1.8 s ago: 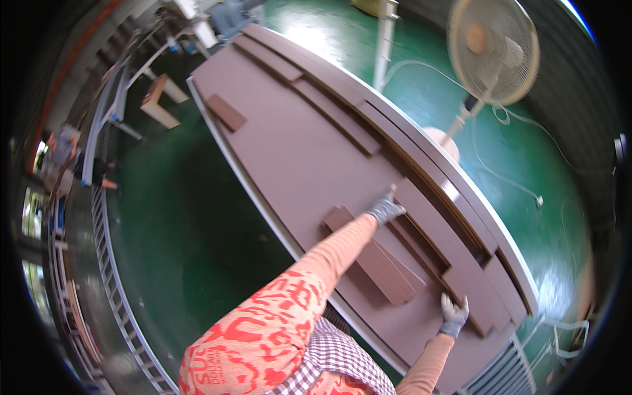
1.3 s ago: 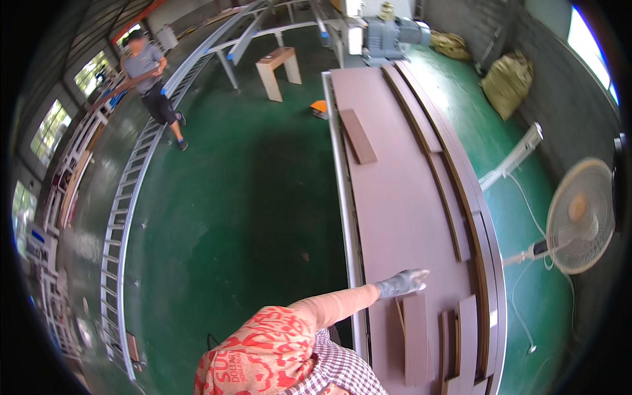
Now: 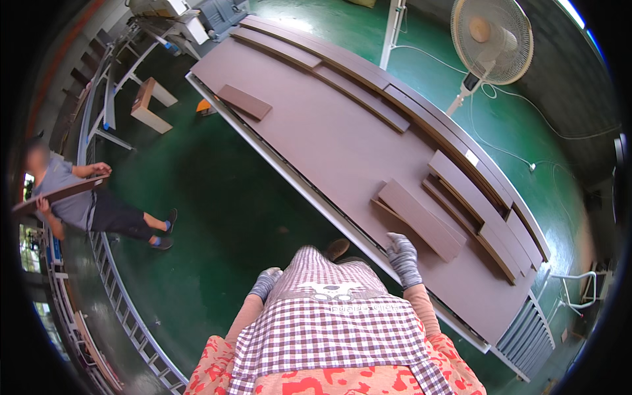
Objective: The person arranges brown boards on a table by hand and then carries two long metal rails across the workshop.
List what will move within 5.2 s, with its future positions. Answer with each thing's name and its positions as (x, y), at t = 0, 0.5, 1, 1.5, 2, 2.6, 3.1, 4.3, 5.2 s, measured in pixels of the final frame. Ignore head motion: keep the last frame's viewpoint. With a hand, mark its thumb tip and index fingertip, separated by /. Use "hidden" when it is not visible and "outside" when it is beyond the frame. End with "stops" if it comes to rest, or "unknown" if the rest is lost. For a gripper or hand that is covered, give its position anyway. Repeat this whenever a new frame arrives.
left hand: (282, 271)/(282, 270) (282, 271)/(283, 271) (278, 281)/(282, 284) (266, 261)/(266, 260) (262, 262)/(262, 261) (239, 242)/(241, 244) (234, 227)/(236, 230) (189, 182)/(192, 186) (111, 124)/(103, 135)
right hand: (389, 246)/(389, 236) (407, 236)/(426, 207) (415, 233)/(429, 201) (416, 228)/(431, 188) (329, 192)/(343, 158) (324, 202)/(344, 169) (300, 166)/(316, 141) (255, 122)/(271, 102) (165, 94)/(169, 92)

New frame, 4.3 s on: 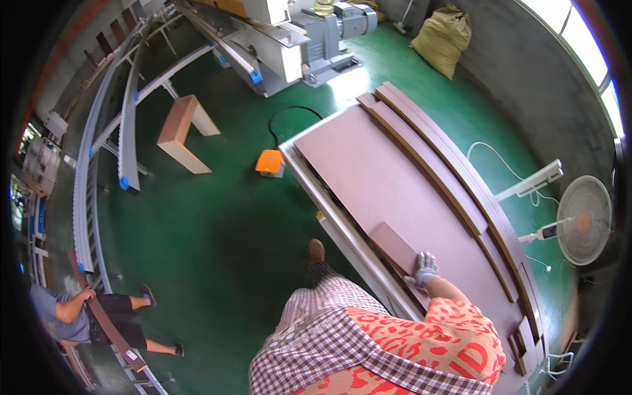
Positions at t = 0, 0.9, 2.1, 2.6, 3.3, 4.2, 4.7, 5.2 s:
left hand: (284, 315)/(283, 315) (137, 205)/(121, 214) unknown
right hand: (404, 278)/(422, 252) (244, 176)/(247, 167) (238, 121)/(243, 114) (249, 83)/(252, 66) (258, 80)/(266, 69) (253, 77)/(262, 69) stops

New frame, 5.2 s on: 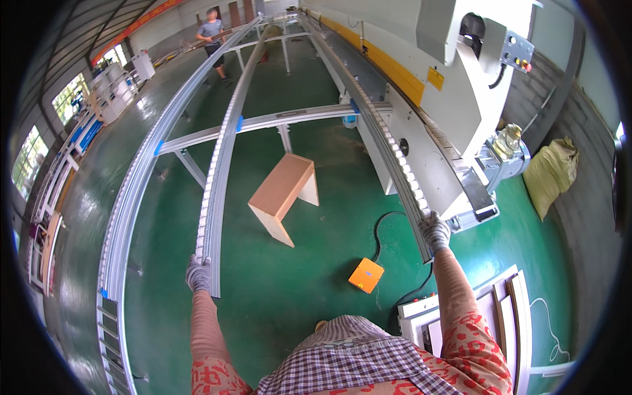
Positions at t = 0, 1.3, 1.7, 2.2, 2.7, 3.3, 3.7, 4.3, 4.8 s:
right hand: (420, 223)/(430, 216) (421, 223)/(431, 218) (421, 223)/(431, 217) (421, 223)/(431, 217) (426, 214)/(432, 215) stops

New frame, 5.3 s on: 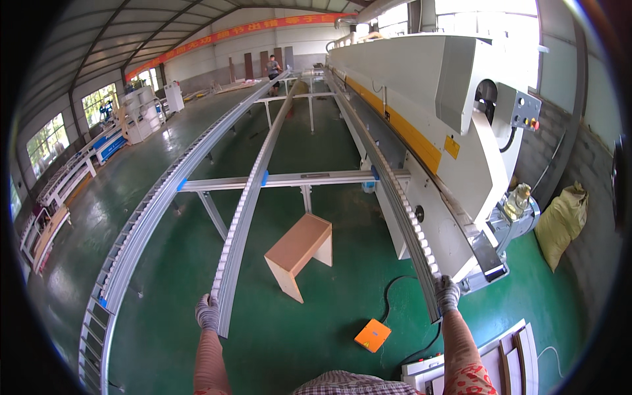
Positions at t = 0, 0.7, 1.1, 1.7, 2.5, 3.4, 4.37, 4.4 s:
left hand: (212, 297)/(206, 296) (217, 303)/(203, 291) (224, 307)/(215, 287) (221, 305)/(207, 286) (216, 300)/(206, 288) stops
right hand: (438, 279)/(442, 279) (427, 288)/(435, 270) (425, 292)/(430, 270) (428, 289)/(431, 271) (434, 283)/(434, 278) (429, 291)/(432, 278) stops

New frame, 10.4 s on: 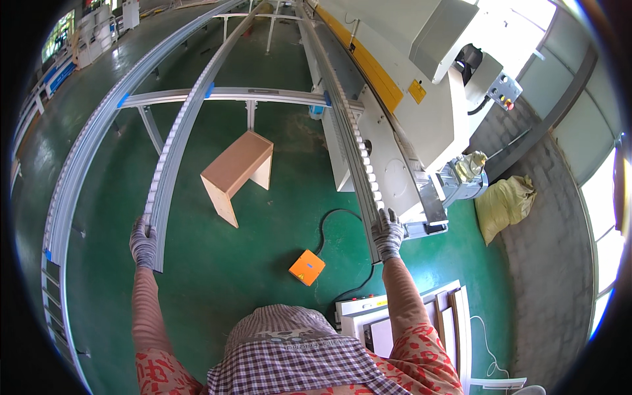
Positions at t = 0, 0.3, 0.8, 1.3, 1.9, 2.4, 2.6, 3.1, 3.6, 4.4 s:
left hand: (151, 228)/(143, 216) (150, 227)/(142, 214) (147, 226)/(140, 213) (150, 229)/(139, 214) (149, 230)/(137, 214) (147, 227)/(135, 212) (151, 227)/(138, 209) (153, 228)/(140, 212) (161, 233)/(152, 206) (162, 214)/(157, 185)

